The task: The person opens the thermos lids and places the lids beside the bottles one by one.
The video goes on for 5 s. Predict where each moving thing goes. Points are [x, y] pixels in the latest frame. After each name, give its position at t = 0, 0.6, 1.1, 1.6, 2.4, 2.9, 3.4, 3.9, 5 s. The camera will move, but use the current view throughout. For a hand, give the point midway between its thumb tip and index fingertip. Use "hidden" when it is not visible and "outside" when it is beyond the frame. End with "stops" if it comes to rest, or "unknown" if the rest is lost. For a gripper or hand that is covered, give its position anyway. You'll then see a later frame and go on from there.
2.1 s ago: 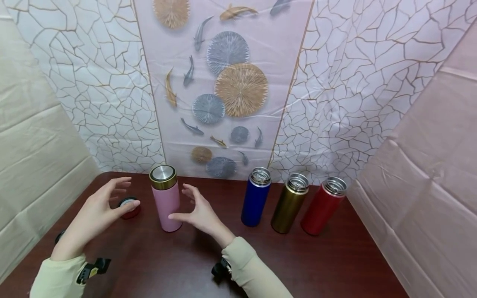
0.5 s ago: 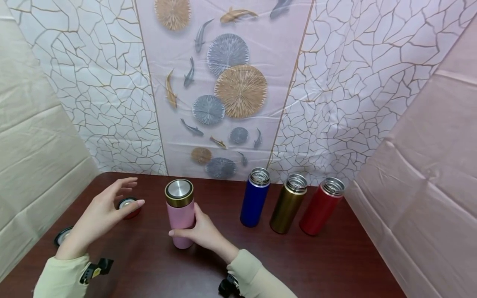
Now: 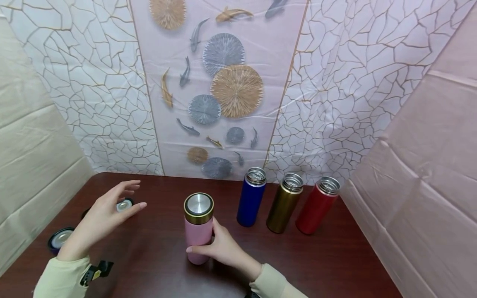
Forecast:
pink thermos bottle: [198, 236] [220, 245] [240, 248] [265, 236] [263, 233] [248, 244] [244, 250] [248, 254] [241, 262]
gold thermos lid: [199, 207] [223, 217] [244, 220] [251, 203] [241, 202] [222, 218] [220, 231] [225, 239] [218, 243]
left hand: [150, 192] [156, 194] [171, 201] [178, 206] [185, 208] [213, 211] [247, 230] [248, 246] [231, 246]
right hand: [198, 229] [218, 240] [238, 242] [261, 231] [259, 228] [245, 241] [237, 246] [239, 250] [237, 264]

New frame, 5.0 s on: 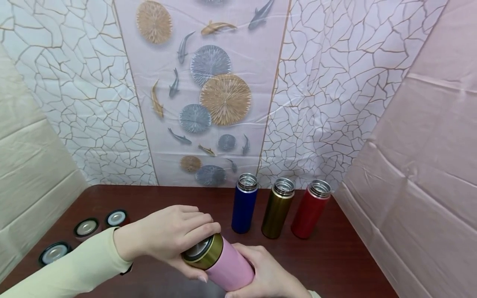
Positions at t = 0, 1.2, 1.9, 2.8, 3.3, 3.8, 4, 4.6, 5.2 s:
pink thermos bottle: [232, 269] [233, 261] [235, 249] [235, 275] [234, 257] [230, 249] [228, 248] [231, 248] [231, 262]
gold thermos lid: [203, 250] [208, 245] [214, 229] [204, 271] [208, 242] [208, 224] [207, 220] [209, 221] [205, 247]
left hand: [219, 253] [222, 240] [227, 227] [224, 267] [226, 238] [221, 221] [217, 219] [222, 222] [222, 254]
right hand: [228, 271] [227, 263] [232, 248] [226, 274] [226, 258] [226, 249] [225, 248] [227, 249] [225, 262]

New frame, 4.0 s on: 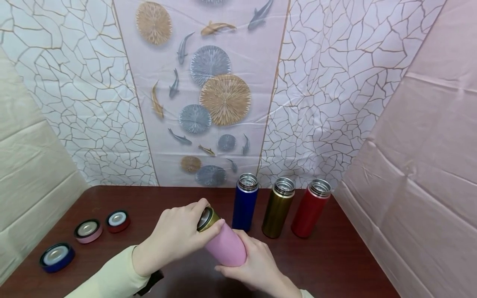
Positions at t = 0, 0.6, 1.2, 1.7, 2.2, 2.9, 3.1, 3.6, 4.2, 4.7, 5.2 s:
pink thermos bottle: [229, 248] [232, 248] [232, 262] stops
gold thermos lid: [208, 220] [210, 221] [207, 247] [206, 252] [203, 248] [203, 243] [203, 243] [207, 248] [208, 252] [206, 252] [203, 247]
left hand: [218, 218] [223, 222] [224, 253] [221, 257] [218, 253] [212, 244] [215, 245] [221, 259] [218, 259] [218, 255] [218, 247]
right hand: [226, 247] [228, 248] [227, 262] stops

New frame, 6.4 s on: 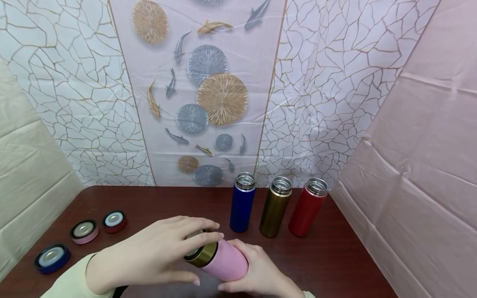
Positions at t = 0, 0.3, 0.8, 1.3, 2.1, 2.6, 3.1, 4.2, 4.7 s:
gold thermos lid: [201, 250] [202, 250] [198, 251] [196, 249] [196, 245] [198, 253] [195, 255] [195, 253] [190, 251]
left hand: [218, 257] [213, 252] [211, 252] [210, 251] [207, 247] [212, 260] [212, 257] [211, 254] [206, 251]

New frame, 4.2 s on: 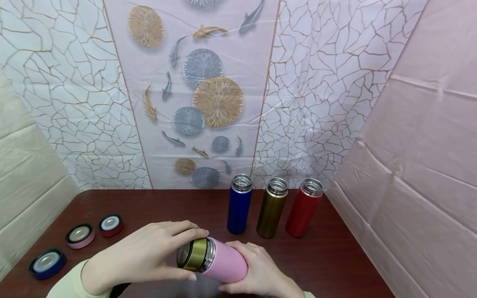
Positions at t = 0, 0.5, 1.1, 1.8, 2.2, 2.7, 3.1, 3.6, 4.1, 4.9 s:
gold thermos lid: [192, 254] [187, 252] [155, 217] [146, 223] [147, 229] [149, 235] [147, 241] [145, 244] [141, 245] [131, 245]
left hand: [208, 254] [203, 252] [170, 218] [161, 222] [162, 229] [164, 234] [162, 239] [159, 242] [156, 242] [143, 244]

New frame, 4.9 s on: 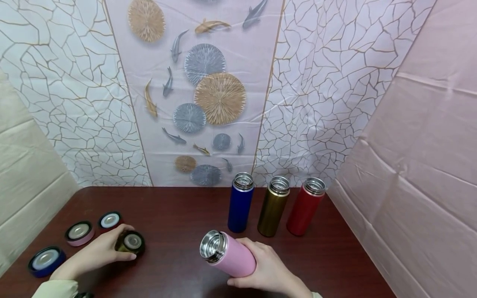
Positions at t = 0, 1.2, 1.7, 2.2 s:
pink thermos bottle: [234, 257] [256, 240] [265, 238] [270, 237]
gold thermos lid: [131, 243] [117, 247] stops
left hand: [143, 242] [130, 246] stops
right hand: [234, 259] [254, 240] [263, 230] [268, 231]

